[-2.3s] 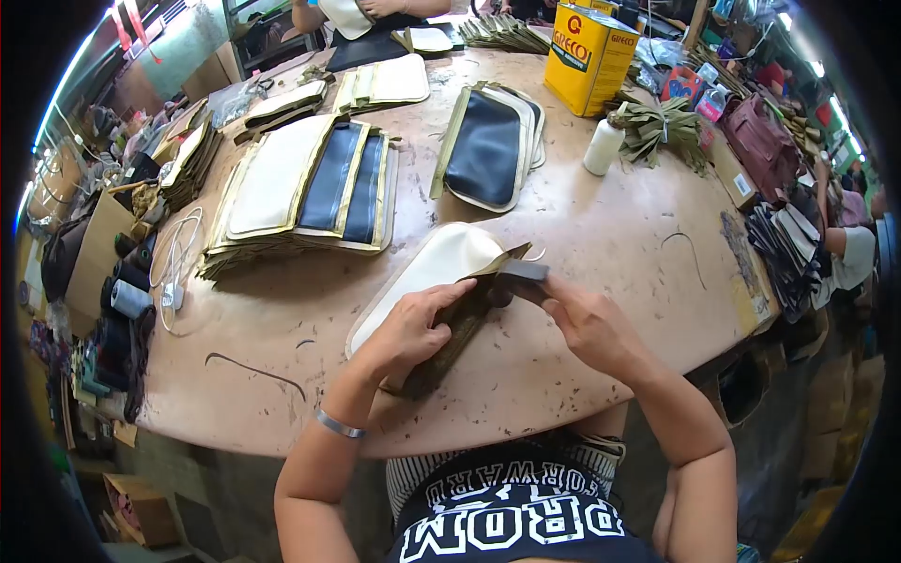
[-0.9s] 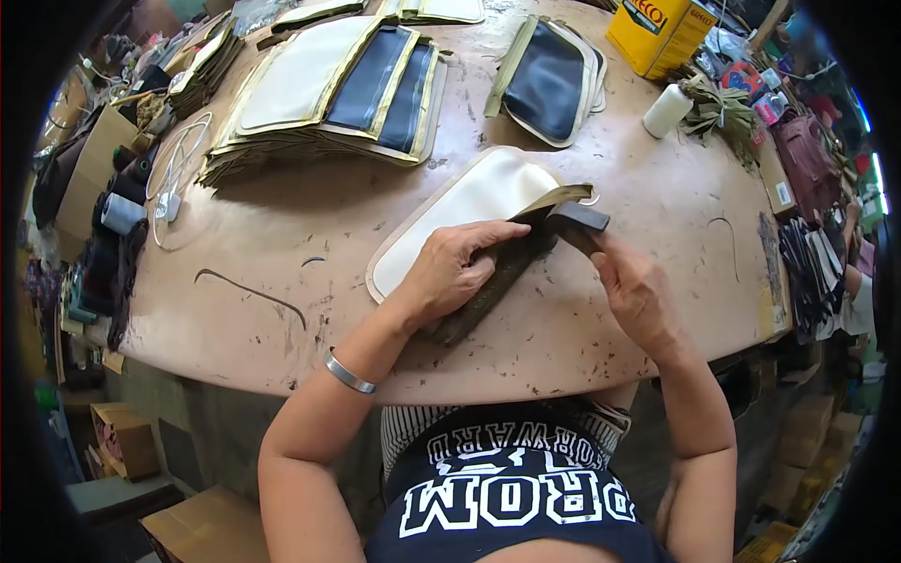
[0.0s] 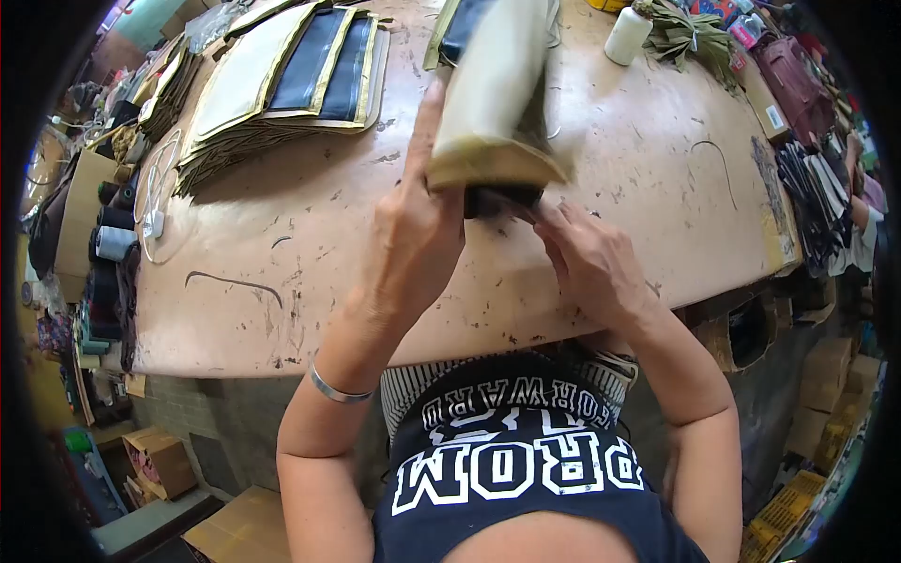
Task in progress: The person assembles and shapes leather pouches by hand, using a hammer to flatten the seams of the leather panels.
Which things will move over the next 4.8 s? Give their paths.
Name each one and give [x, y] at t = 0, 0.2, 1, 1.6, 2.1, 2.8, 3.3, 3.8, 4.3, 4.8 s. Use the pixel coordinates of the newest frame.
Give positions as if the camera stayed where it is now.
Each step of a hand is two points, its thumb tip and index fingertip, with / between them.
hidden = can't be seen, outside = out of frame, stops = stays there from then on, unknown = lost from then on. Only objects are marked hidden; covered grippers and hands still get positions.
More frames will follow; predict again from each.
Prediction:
wooden-handled hammer: [541, 218] [538, 214] [544, 217] [562, 194] [512, 285] [563, 198] [603, 217] stops
cream and dark leather pouch: [496, 106] [439, 159] [380, 212] [403, 181] [400, 194] [410, 178] [480, 123] outside [518, 9] [518, 9]
cream and dark leather pouch: [248, 70] [248, 70] [248, 70] [248, 70] [248, 70] [248, 70] [248, 70] [244, 63] [211, 2] [422, 82]
left hand: [452, 173]/[442, 101] [415, 244]/[413, 207] [375, 264]/[425, 210] [415, 228]/[461, 167] [418, 239]/[453, 169] [422, 234]/[459, 169] [442, 215]/[451, 100] [263, 82]/[262, 64] [175, 46]/[187, 29] [314, 197]/[331, 125]
right hand: [550, 232]/[524, 195] [556, 241]/[526, 205] [545, 228]/[529, 195] [558, 205]/[550, 181] [518, 304]/[473, 259] [571, 205]/[539, 164] [547, 133]/[519, 103] [461, 57]/[458, 41] [296, 119]/[290, 85] [520, 57]/[506, 22]

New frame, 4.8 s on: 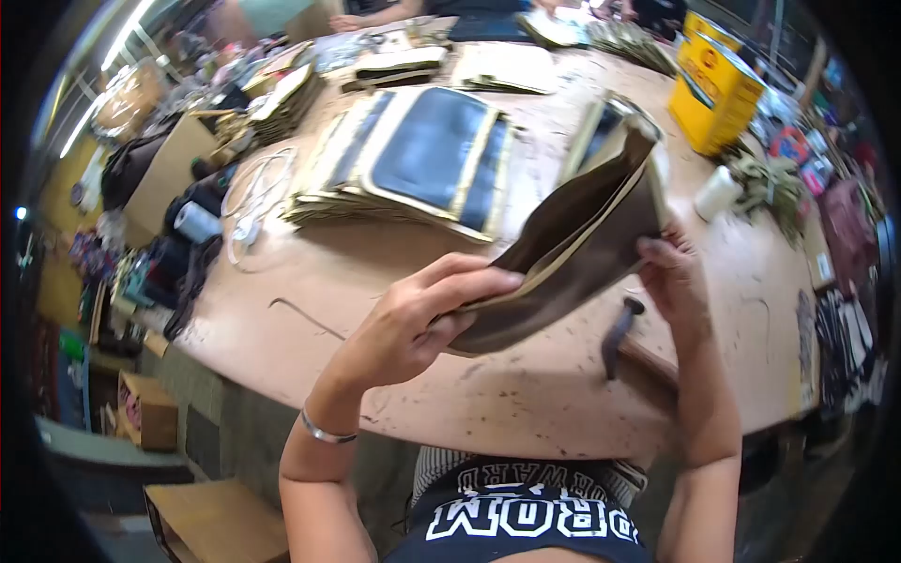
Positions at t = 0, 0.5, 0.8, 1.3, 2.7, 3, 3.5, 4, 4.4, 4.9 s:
cream and dark leather pouch: [570, 251] [603, 327] [575, 324] [588, 297] [583, 366] [575, 366] [566, 372] [550, 387] [553, 368] [545, 374]
left hand: [470, 326]/[506, 281] [553, 349]/[598, 303] [513, 279]/[548, 265] [584, 347]/[563, 308] [580, 414]/[571, 369] [589, 356]/[557, 365] [565, 397]/[540, 378] [543, 401]/[527, 387] [528, 430]/[518, 378] [513, 394]/[513, 368]
right hand: [643, 242]/[641, 205] [677, 346]/[693, 316] [569, 414]/[570, 409] [550, 362]/[534, 350] [595, 404]/[601, 358] [581, 387]/[591, 340] [573, 404]/[570, 341] [534, 414]/[556, 349] [548, 415]/[550, 374] [557, 399]/[546, 368]

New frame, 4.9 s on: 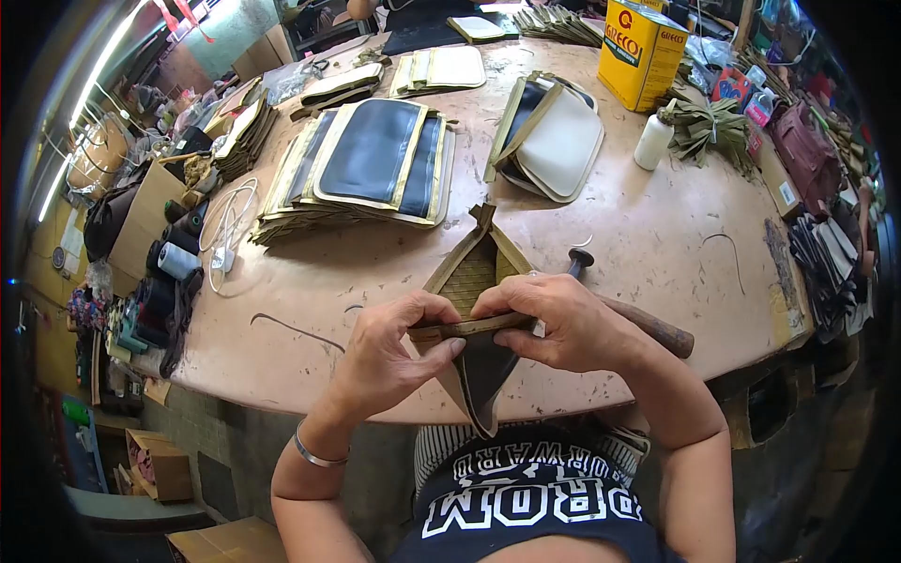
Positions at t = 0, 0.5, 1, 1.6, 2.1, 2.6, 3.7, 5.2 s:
cream and dark leather pouch: [481, 318] [488, 303] [489, 309] [491, 311] [492, 309] [490, 312] [488, 318] [502, 391]
left hand: [458, 343]/[452, 318] [457, 367]/[471, 359] [469, 372]/[481, 358] [457, 354]/[464, 326] [449, 363]/[479, 354] [466, 352]/[478, 329] [480, 362]/[473, 351] [473, 394]/[492, 375]
right hand: [501, 343]/[481, 311] [516, 352]/[503, 338] [495, 359]/[498, 343] [510, 339]/[512, 328] [507, 347]/[511, 334] [511, 345]/[516, 333] [518, 351]/[507, 339] [545, 372]/[545, 359]

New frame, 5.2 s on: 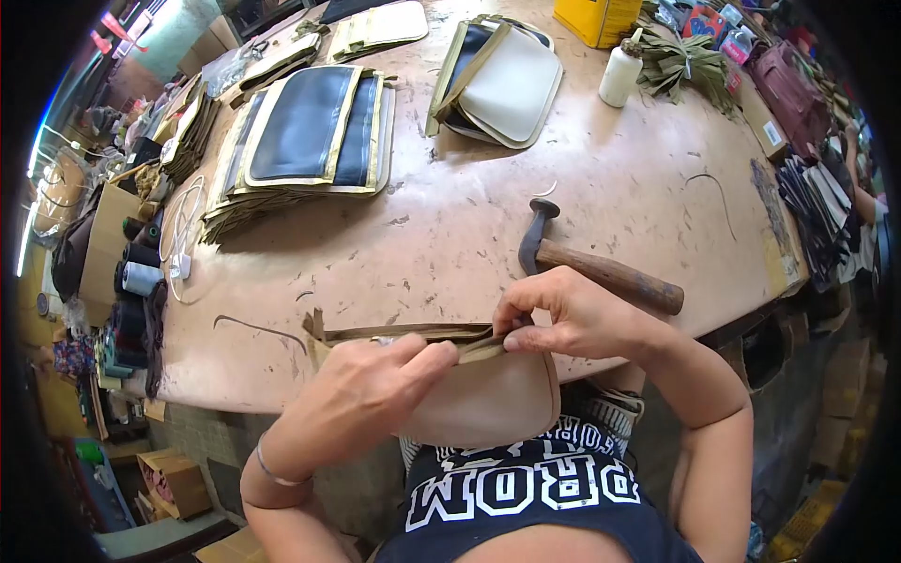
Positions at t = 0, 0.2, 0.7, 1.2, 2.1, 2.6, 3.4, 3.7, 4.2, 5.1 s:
cream and dark leather pouch: [458, 377] [455, 360] [445, 364] [448, 374] [440, 379] [437, 380] [432, 374] [359, 305] [380, 312] [400, 312]
left hand: [425, 385]/[441, 363] [437, 355]/[454, 339] [436, 347]/[446, 339] [416, 348]/[424, 341] [398, 354]/[404, 345] [396, 351]/[400, 342] [373, 348]/[375, 342] [316, 355]/[312, 346] [348, 336]/[338, 322] [352, 325]/[344, 312]
right hand: [508, 350]/[507, 333] [510, 340]/[507, 323] [495, 337]/[500, 326] [481, 333]/[482, 321] [433, 333]/[435, 326] [423, 337]/[427, 326] [402, 336]/[405, 331] [341, 334]/[329, 333] [384, 301]/[375, 281] [367, 304]/[363, 293]

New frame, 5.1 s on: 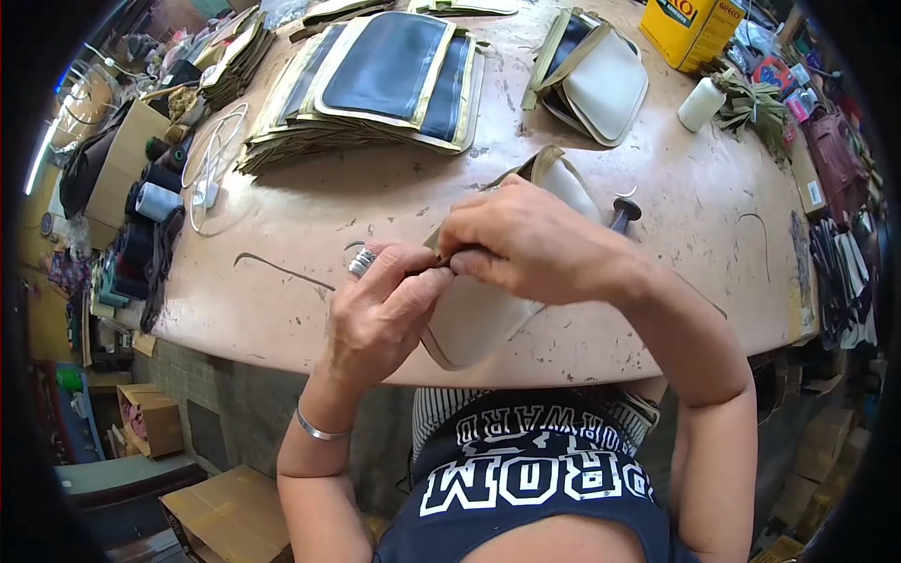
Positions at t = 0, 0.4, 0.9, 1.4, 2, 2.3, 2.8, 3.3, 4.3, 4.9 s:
cream and dark leather pouch: [504, 281] [514, 287] [618, 301] [597, 296] [552, 280] [552, 276] [554, 274] [557, 281] [550, 258] [552, 264]
left hand: [437, 286]/[446, 270] [451, 348]/[404, 248] [588, 318]/[548, 257] [559, 306]/[532, 275] [512, 281]/[464, 235] [540, 305]/[486, 235] [533, 297]/[548, 275] [518, 295]/[506, 273] [502, 304]/[498, 275] [494, 288]/[484, 275]
right hand: [466, 266]/[462, 253] [505, 247]/[497, 215] [593, 336]/[613, 286] [583, 285]/[584, 228] [535, 272]/[527, 235] [527, 282]/[522, 253] [553, 227]/[552, 231] [543, 243]/[539, 236] [518, 268]/[521, 245] [508, 260]/[508, 237]

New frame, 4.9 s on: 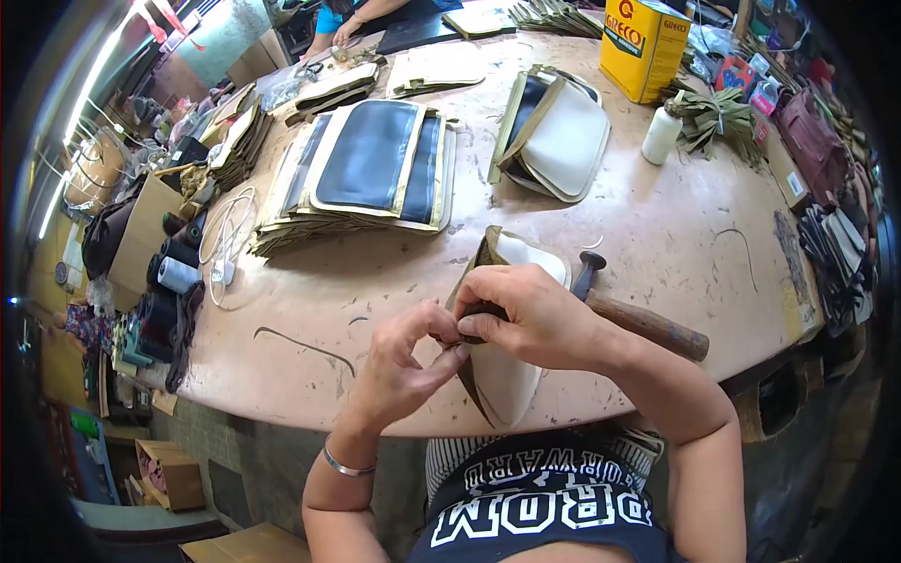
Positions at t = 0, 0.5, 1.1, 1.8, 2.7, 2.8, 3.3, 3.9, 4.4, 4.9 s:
left hand: [463, 351]/[451, 342] [463, 359]/[455, 353] [467, 348]/[462, 340] [467, 352]/[459, 340] [477, 359]/[461, 344] [476, 359]/[460, 344] [467, 368]/[462, 327] [470, 377]/[467, 354] [463, 380]/[475, 371] [472, 384]/[478, 375]
right hand: [466, 328]/[465, 310] [492, 338]/[487, 324] [498, 336]/[495, 326] [488, 335]/[484, 320] [465, 328]/[467, 316] [467, 339]/[466, 324] [496, 327]/[495, 321] [493, 331]/[495, 319] [505, 343]/[502, 325] [503, 362]/[500, 346]

